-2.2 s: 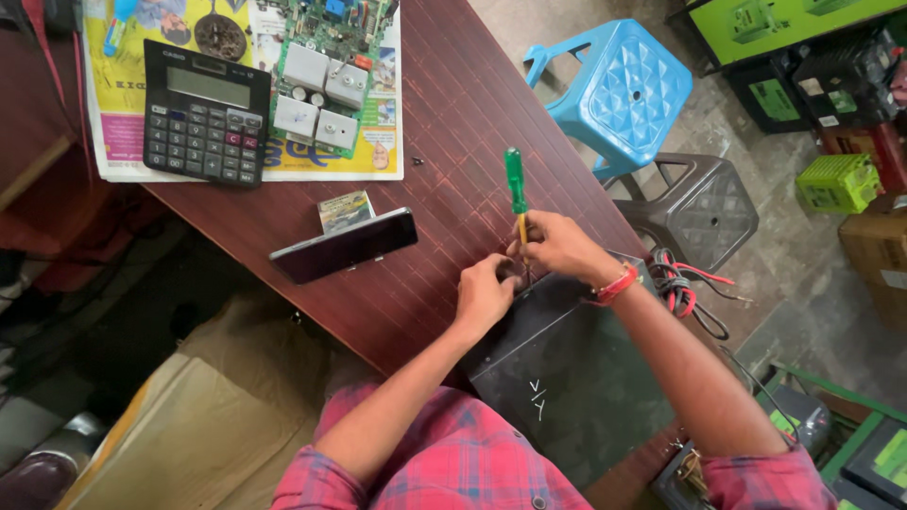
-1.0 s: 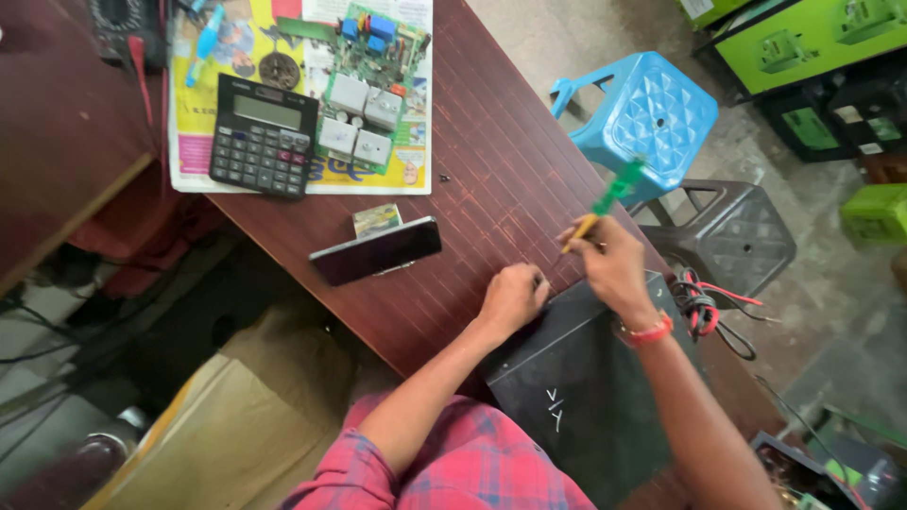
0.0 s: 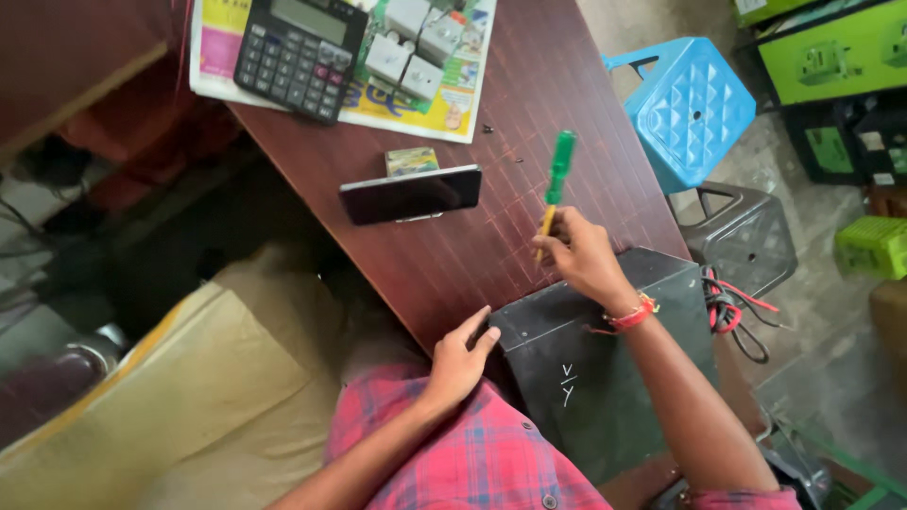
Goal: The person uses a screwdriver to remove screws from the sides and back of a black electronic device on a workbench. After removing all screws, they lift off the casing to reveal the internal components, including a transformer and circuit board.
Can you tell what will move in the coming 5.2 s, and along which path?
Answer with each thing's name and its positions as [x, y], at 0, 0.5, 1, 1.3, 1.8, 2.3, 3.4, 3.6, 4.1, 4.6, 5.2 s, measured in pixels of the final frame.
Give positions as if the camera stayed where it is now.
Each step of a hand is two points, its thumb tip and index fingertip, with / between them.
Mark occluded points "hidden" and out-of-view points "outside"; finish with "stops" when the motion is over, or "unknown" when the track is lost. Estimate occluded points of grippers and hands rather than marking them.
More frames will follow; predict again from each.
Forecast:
green-handled screwdriver with yellow shaft: [551, 203] [545, 209] [493, 228] [498, 227] [498, 215] [484, 213] [494, 224] [484, 214] [485, 218] [492, 233] [529, 245]
left hand: [493, 328]/[485, 306] [490, 317]/[488, 297] [480, 244]/[485, 227] [483, 229]/[493, 213] [493, 195]/[507, 190] [511, 202]/[498, 205] [492, 177]/[502, 179] [476, 169]/[488, 169] [483, 169]/[486, 170] [501, 189]/[499, 190] [541, 230]/[538, 221]
right hand: [540, 239]/[546, 226] [532, 243]/[535, 228] [495, 263]/[491, 244] [501, 263]/[494, 245] [501, 254]/[501, 248] [500, 252]/[499, 250] [508, 250]/[515, 238] [503, 228]/[513, 233] [520, 214]/[525, 217] [499, 258]/[501, 255] [520, 275]/[524, 271]

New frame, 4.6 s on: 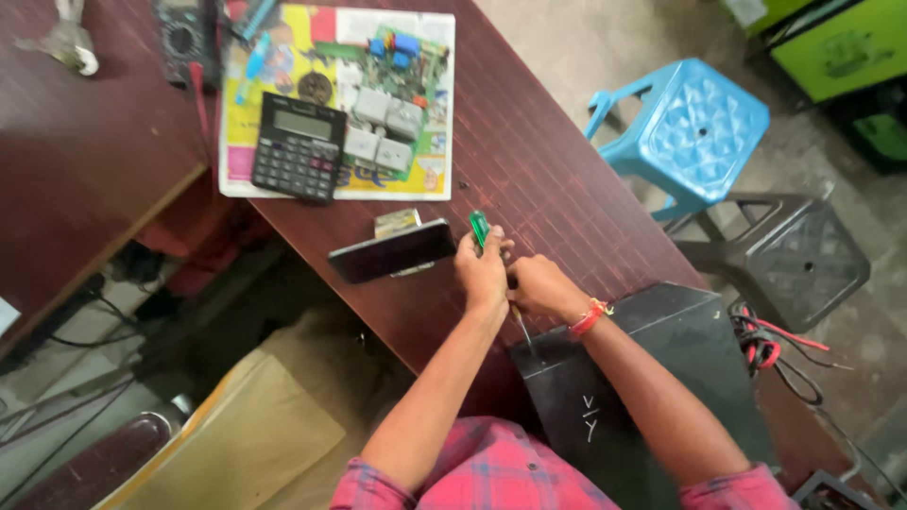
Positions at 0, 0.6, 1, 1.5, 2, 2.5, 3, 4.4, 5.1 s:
green-handled screwdriver with yellow shaft: [499, 272] [538, 275] [538, 267] [542, 265] [531, 256] [530, 260] [552, 258] [551, 269] [526, 292]
left hand: [497, 229]/[496, 230] [544, 259]/[541, 250] [552, 255]/[538, 246] [543, 262]/[536, 251] [545, 259]/[542, 259] [546, 270]/[542, 267] [555, 329]/[554, 318] [529, 272]/[540, 261] [502, 258]/[518, 243]
right hand: [511, 294]/[513, 290] [536, 306]/[540, 299] [548, 292]/[542, 279] [539, 288]/[544, 281] [532, 295]/[539, 280] [539, 303]/[543, 290] [547, 295]/[551, 286] [557, 311]/[550, 292] [539, 329]/[524, 309]

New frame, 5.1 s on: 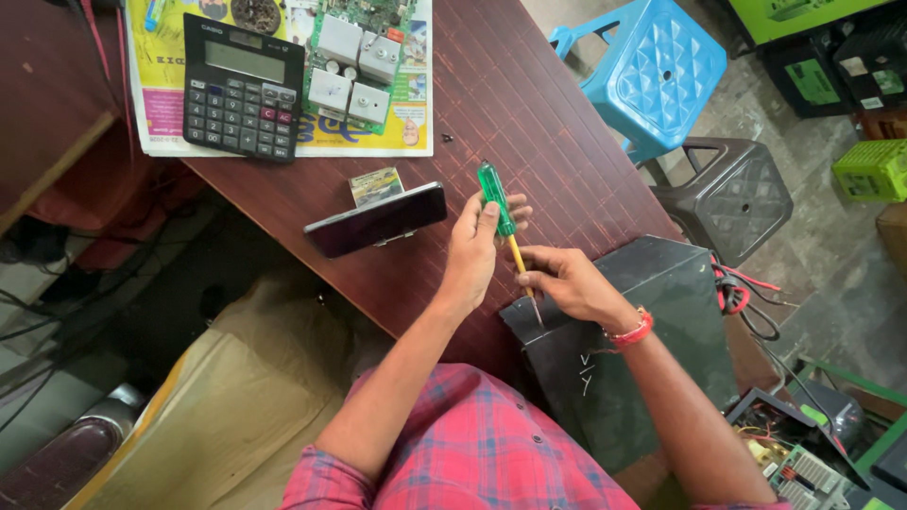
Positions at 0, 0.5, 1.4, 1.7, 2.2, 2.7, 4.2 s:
green-handled screwdriver with yellow shaft: [512, 239] [510, 239] [509, 235] [514, 236] [505, 234] [502, 232] [539, 231]
left hand: [492, 203]/[507, 189] [495, 191]/[506, 181] [515, 194]/[500, 183] [497, 189]/[500, 136] [509, 179]/[477, 169] [493, 167]/[503, 149] [544, 245]/[540, 233]
right hand: [521, 277]/[507, 257] [522, 288]/[522, 278] [512, 283]/[512, 275] [517, 283]/[512, 276] [507, 287]/[511, 269] [512, 282]/[510, 270] [530, 282]/[524, 267]

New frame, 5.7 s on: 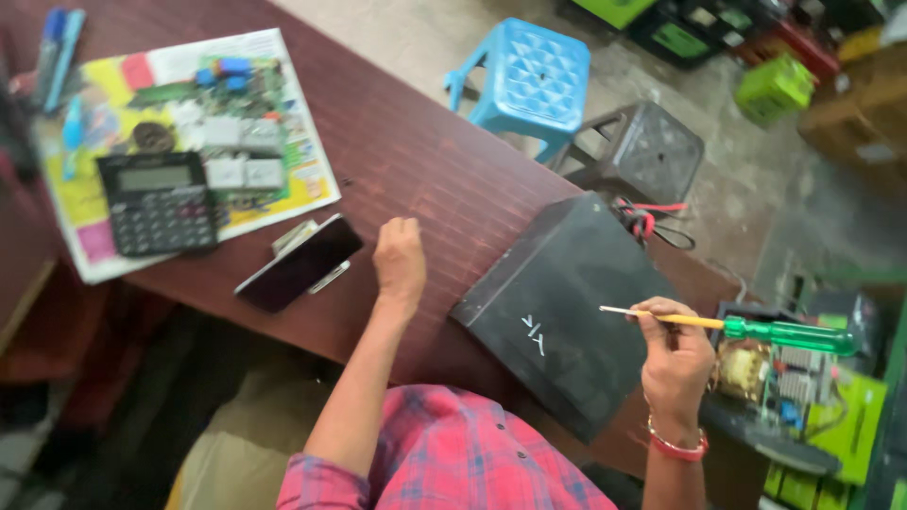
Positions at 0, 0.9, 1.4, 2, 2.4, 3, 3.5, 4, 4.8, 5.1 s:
green-handled screwdriver with yellow shaft: [726, 326] [733, 162] [695, 166] [693, 172] [693, 172] [707, 162] [700, 168] [690, 164] [701, 162] [688, 166]
small metal screw: hidden hidden [732, 166] [732, 166] [732, 166] [731, 165] [719, 174] [708, 176] [714, 172] [699, 182]
left hand: [415, 231]/[415, 229] [671, 151]/[669, 159] [722, 129]/[709, 135] [721, 138]/[710, 141] [720, 140]/[708, 143] [742, 115]/[736, 130] [739, 136]/[729, 146] [732, 151]/[701, 127] [735, 135]/[715, 140] [708, 157]/[689, 155]
right hand: [648, 312]/[650, 307] [717, 167]/[712, 166] [677, 176]/[670, 180] [675, 182]/[667, 187] [678, 180]/[670, 185] [686, 178]/[675, 181] [681, 184]/[671, 186] [671, 179]/[656, 186] [678, 181]/[665, 181] [678, 176]/[659, 177]

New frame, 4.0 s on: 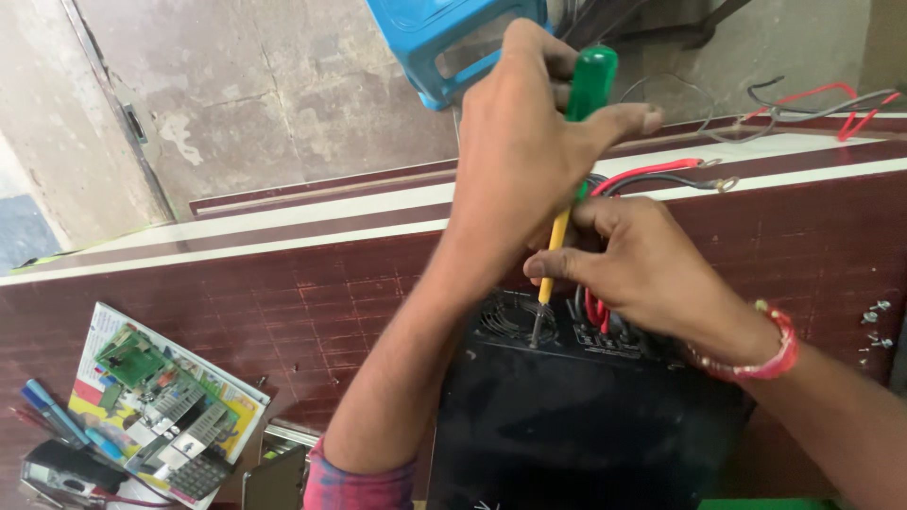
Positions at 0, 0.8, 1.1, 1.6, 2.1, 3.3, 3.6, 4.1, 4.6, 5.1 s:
green-handled screwdriver with yellow shaft: [568, 197] [578, 197] [568, 197] [569, 192] [569, 194] [595, 146] [498, 161] [489, 157] stops
small metal screw: [533, 344] [534, 344] [529, 343] [533, 340] [532, 337] [442, 227] hidden hidden hidden hidden
left hand: [652, 113]/[576, 60] [601, 147]/[606, 101] [591, 177]/[580, 137] [518, 342]/[528, 324] [526, 351]/[526, 337] [465, 192]/[469, 211] [436, 95]/[465, 119] [494, 84]/[484, 117] [481, 70]/[483, 105] [486, 70]/[521, 68]
right hand: [536, 262]/[534, 252] [552, 253]/[540, 245] [539, 261]/[528, 242] [549, 246]/[542, 213] [547, 244]/[535, 198] [551, 177]/[557, 173] [470, 188]/[488, 180] [465, 187]/[489, 182] [462, 185]/[477, 175] [462, 187]/[478, 185]

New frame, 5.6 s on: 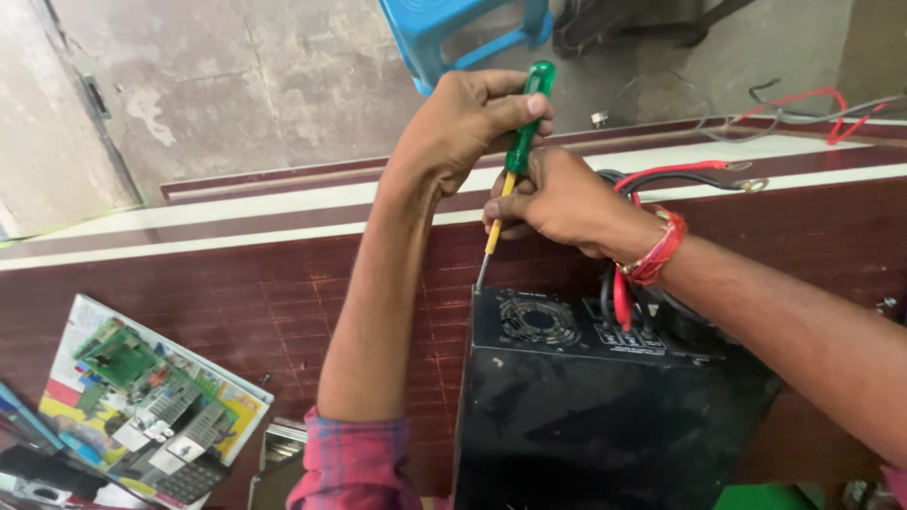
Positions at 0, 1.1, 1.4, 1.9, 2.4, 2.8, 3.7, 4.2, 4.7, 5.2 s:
green-handled screwdriver with yellow shaft: [512, 173] [470, 172] [471, 176] [467, 177] [482, 175] [476, 177] [472, 179] [480, 179] [461, 184] [468, 184]
left hand: [533, 102]/[536, 92] [464, 90]/[479, 87] [478, 93]/[485, 100] [491, 105]/[464, 107] [488, 127]/[485, 110] [447, 235]/[449, 246] [473, 295]/[475, 292] stops
right hand: [486, 208]/[494, 208] [456, 212]/[468, 215] [462, 214]/[468, 218] [461, 227]/[474, 221] [463, 224]/[467, 211] [465, 221]/[458, 197] [465, 225]/[454, 203] [465, 223]/[459, 197] [458, 229]/[454, 203] [457, 224]/[466, 212]

